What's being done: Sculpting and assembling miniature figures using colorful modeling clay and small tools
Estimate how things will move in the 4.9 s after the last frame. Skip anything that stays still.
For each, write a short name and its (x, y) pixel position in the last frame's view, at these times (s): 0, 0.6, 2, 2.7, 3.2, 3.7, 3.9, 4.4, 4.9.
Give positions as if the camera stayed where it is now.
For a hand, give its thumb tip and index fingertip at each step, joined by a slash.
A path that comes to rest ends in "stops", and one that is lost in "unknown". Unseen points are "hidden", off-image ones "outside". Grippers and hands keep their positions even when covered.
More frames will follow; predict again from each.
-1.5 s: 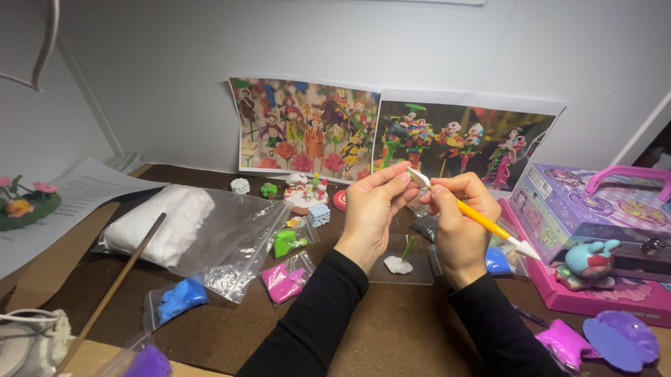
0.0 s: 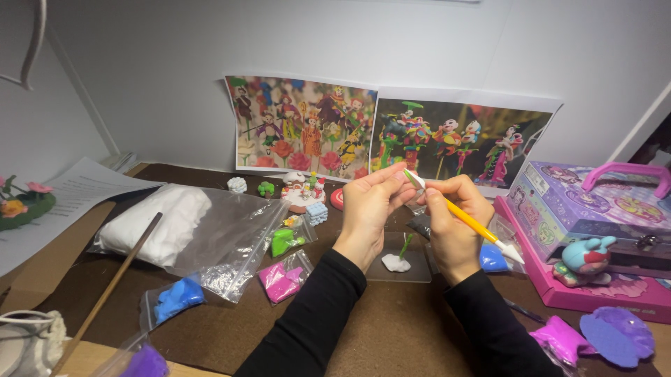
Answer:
yellow sculpting tool with white tips: (465, 218) (497, 199) (421, 317) stops
green clay leaf: (410, 176) (410, 175) (418, 168) (424, 173) (432, 231) (417, 235) (417, 234) (419, 234) (424, 235)
left hand: (401, 173)/(401, 164) (402, 167)/(400, 161) (421, 174)/(418, 153) (419, 177)/(420, 165) (408, 236)/(412, 225) (408, 237)/(411, 236) (408, 237)/(410, 239) (412, 239)/(414, 235) (418, 240)/(418, 233)
right hand: (428, 188)/(426, 185) (454, 171)/(450, 164) (422, 175)/(418, 169) (422, 187)/(419, 173) (438, 232)/(445, 246) (425, 240)/(420, 245) (425, 238)/(419, 244) (425, 238)/(420, 243) (439, 234)/(432, 236)

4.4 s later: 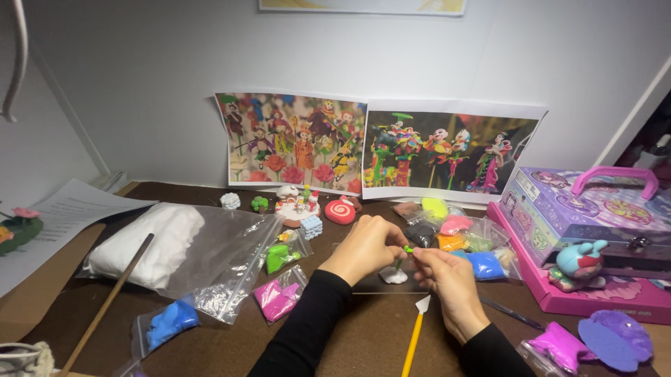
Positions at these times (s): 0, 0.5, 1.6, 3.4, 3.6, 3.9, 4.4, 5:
right hand: (415, 253)/(411, 257) (429, 248)/(422, 250) (398, 137)/(381, 154) (305, 221)/(309, 230) (318, 238)/(318, 235) (311, 244)/(311, 248) (309, 231)/(296, 234) (299, 249)/(296, 246)

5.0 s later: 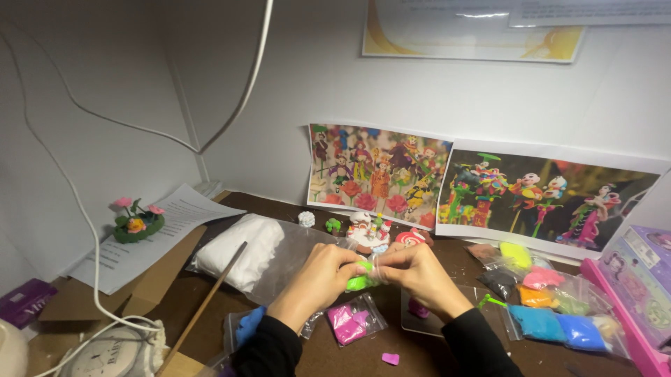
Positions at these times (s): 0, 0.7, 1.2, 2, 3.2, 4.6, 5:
small bag of green clay: (362, 276) (368, 275) (377, 276) (375, 273) (384, 265) (356, 245) (371, 262)
left hand: (365, 266)/(363, 273) (376, 261)/(375, 261) (379, 262)/(372, 276) (378, 261)/(382, 261) (385, 257)/(394, 254) (350, 243)/(360, 228) (364, 261)/(373, 251)
right hand: (372, 275)/(369, 271) (378, 269)/(385, 277) (382, 270)/(382, 274) (391, 273)/(388, 276) (403, 258)/(399, 260) (444, 212)/(433, 216) (418, 224)/(409, 236)

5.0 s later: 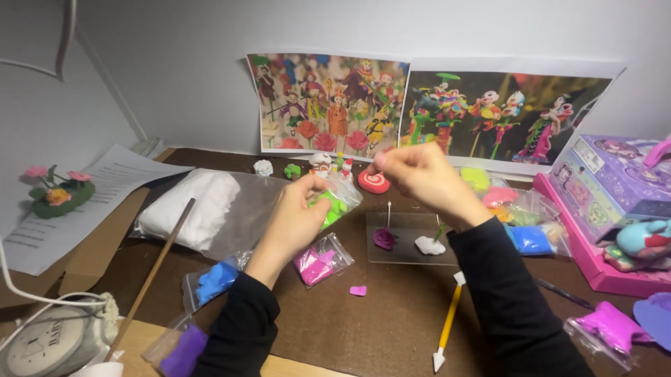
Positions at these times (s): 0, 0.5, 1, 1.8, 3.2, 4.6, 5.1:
small bag of green clay: (334, 203) (322, 209) (348, 201) (332, 215) (337, 223) (351, 209) (347, 205)
left hand: (327, 203)/(335, 192) (325, 200)/(346, 204) (345, 191)/(352, 200) (325, 210)/(344, 185) (352, 177)/(358, 188) (356, 215)/(359, 175) (367, 211)/(353, 167)
right hand: (378, 156)/(371, 171) (358, 196)/(354, 189) (358, 194)/(357, 191) (365, 188)/(357, 182) (353, 193)/(347, 185) (365, 202)/(360, 200) (358, 204)/(350, 202)

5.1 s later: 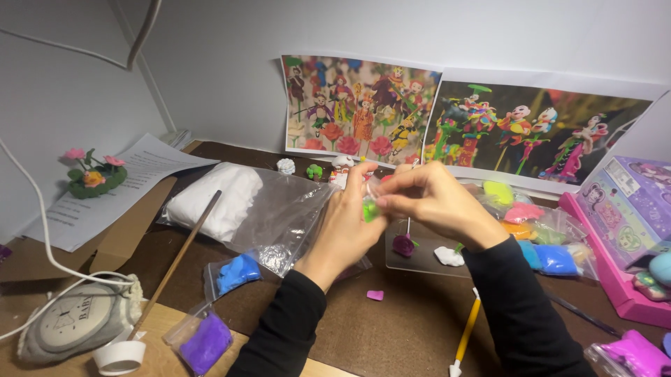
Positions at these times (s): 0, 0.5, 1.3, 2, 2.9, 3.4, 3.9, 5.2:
small bag of green clay: (370, 206) (358, 204) (361, 209) (363, 209) (360, 232) hidden hidden (353, 228)
left hand: (389, 214)/(378, 169) (364, 172)/(370, 178) (364, 170)/(364, 174) (367, 172)/(367, 179) (369, 222)/(363, 225) (408, 189)/(402, 172) (387, 174)/(396, 174) (379, 166)/(380, 184)
right hand: (381, 207)/(373, 204) (381, 190)/(384, 180) (385, 188)/(384, 191) (382, 187)/(382, 192) (402, 191)/(384, 183) (389, 174)/(392, 181) (392, 144)/(393, 188) (367, 196)/(360, 171)

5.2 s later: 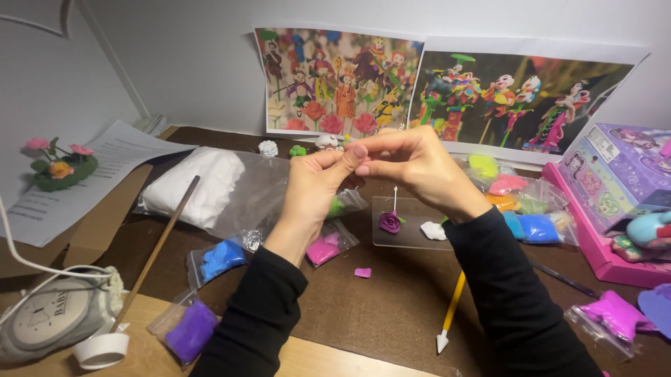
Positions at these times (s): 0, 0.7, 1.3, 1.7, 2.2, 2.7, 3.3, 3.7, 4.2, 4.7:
left hand: (364, 142)/(366, 161) (347, 145)/(355, 150) (345, 141)/(354, 150) (354, 152)/(359, 153) (347, 140)/(359, 167) (359, 159)/(365, 165) (356, 156)/(367, 163) (357, 159)/(370, 157) (362, 163)/(362, 157) (358, 159)/(361, 157)
right hand: (352, 174)/(345, 149) (386, 149)/(380, 137) (386, 150)/(380, 139) (393, 151)/(385, 140) (400, 148)/(393, 137) (395, 150)/(388, 143) (395, 151)/(387, 147) (394, 150)/(387, 146) (397, 151)/(389, 147) (426, 188)/(415, 181)

